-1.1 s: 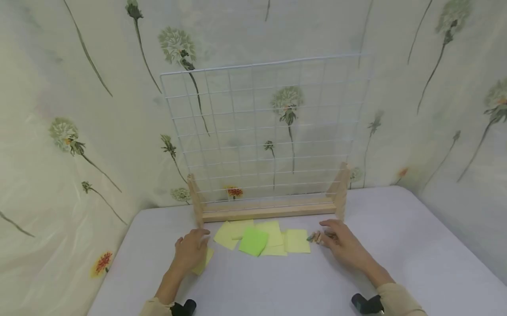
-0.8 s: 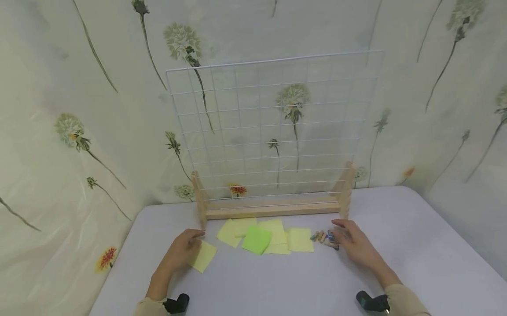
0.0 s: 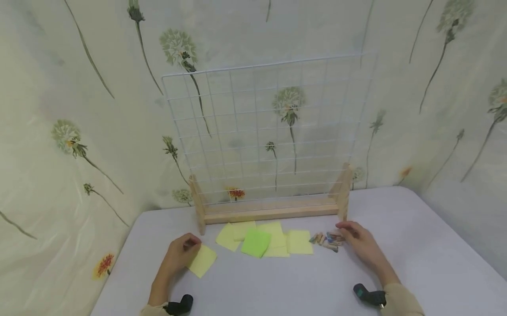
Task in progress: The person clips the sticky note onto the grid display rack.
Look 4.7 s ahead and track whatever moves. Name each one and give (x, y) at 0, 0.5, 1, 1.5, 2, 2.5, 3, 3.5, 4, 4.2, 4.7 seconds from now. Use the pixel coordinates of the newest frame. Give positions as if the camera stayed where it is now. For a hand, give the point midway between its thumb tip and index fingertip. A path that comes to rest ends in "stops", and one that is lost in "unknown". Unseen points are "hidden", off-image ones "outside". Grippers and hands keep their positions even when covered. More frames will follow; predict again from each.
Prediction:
yellow sticky note: (202, 261) (212, 248) (213, 248) (213, 247) (213, 247) (213, 247) (213, 247) (213, 246) (215, 243) (217, 241) (218, 232)
wooden clip with teal heart: hidden hidden hidden hidden (329, 236) (331, 235) (333, 235) (339, 231) (341, 231) (338, 232) (334, 231)
left hand: (212, 240) (217, 231) (216, 232) (216, 231) (217, 232) (217, 231) (216, 231) (216, 231) (217, 228) (218, 226) (219, 218)
right hand: (345, 224) (343, 224) (339, 228) (336, 230) (337, 232) (338, 229) (340, 231) (347, 223) (346, 224) (340, 225) (338, 222)

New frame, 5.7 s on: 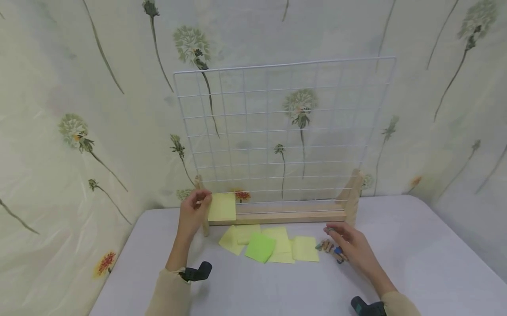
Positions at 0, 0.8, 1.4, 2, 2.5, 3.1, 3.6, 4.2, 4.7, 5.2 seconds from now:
yellow sticky note: (222, 207) (222, 192) (221, 181) (222, 165) (215, 151) (215, 145) (218, 141) (217, 134) (221, 128) (222, 122)
wooden clip with teal heart: (326, 231) (310, 219) (301, 208) (298, 200) (290, 192) (285, 177) (277, 167) (273, 147) (264, 137) (258, 129)
left hand: (222, 194) (222, 180) (221, 168) (220, 154) (211, 140) (211, 134) (213, 129) (211, 121) (216, 115) (216, 110)
right hand: (335, 226) (316, 216) (311, 205) (306, 197) (299, 191) (294, 175) (287, 165) (281, 145) (275, 136) (268, 128)

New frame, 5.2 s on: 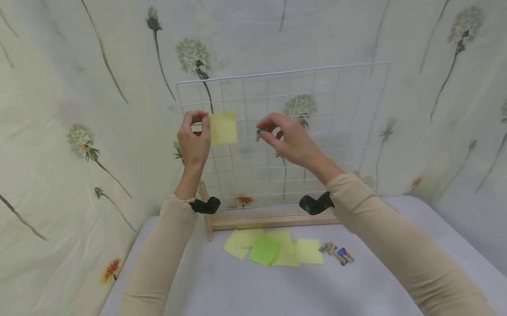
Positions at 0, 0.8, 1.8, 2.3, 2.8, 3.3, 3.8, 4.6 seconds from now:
yellow sticky note: (223, 128) (226, 123) (228, 121) stops
wooden clip with teal heart: (259, 133) (247, 124) (236, 103) (234, 100) (232, 97) (230, 95) (227, 93) (226, 96)
left hand: (218, 117) (220, 111) (222, 108) stops
right hand: (269, 133) (257, 123) (246, 101) (244, 99) (241, 96) (237, 94) stops

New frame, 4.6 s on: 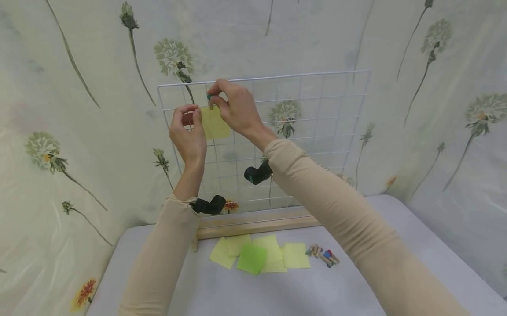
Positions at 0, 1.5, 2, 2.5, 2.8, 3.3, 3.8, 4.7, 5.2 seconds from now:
left hand: (209, 110) (207, 129) (216, 163) (226, 206) (228, 228) (230, 241) (235, 242) (264, 242) (264, 249)
right hand: (221, 99) (289, 181) (324, 211) (342, 224) (343, 231) (340, 235) (341, 238) (338, 242) (349, 241)

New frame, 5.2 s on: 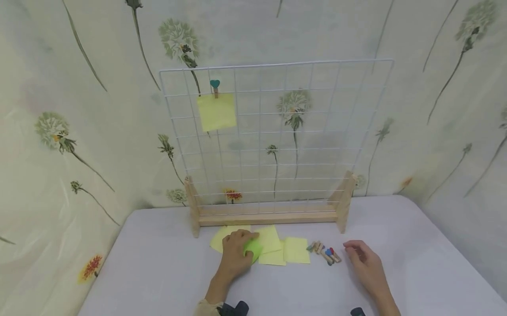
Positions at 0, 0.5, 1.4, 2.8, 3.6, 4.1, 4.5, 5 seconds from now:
green sticky note: (251, 248) (250, 252) (248, 258) (252, 246) stops
left hand: (263, 240) (265, 246) (259, 242) (252, 230) stops
right hand: (352, 241) (348, 243) (347, 243) (346, 241) (339, 243) (338, 246) (338, 246) (344, 241)

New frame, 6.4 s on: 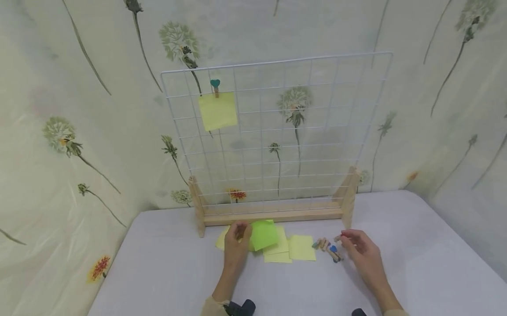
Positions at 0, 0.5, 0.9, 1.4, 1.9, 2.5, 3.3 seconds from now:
green sticky note: (264, 235) (263, 225) (265, 219) (264, 205) (266, 193) (269, 176) (267, 158)
wooden clip with red heart: (340, 237) (333, 231) (328, 219) (323, 209) (321, 201) (315, 189) (310, 173)
left hand: (260, 223) (259, 214) (260, 207) (260, 194) (262, 180) (264, 165) (261, 147)
right hand: (348, 232) (340, 227) (336, 217) (332, 207) (329, 198) (323, 188) (319, 171)

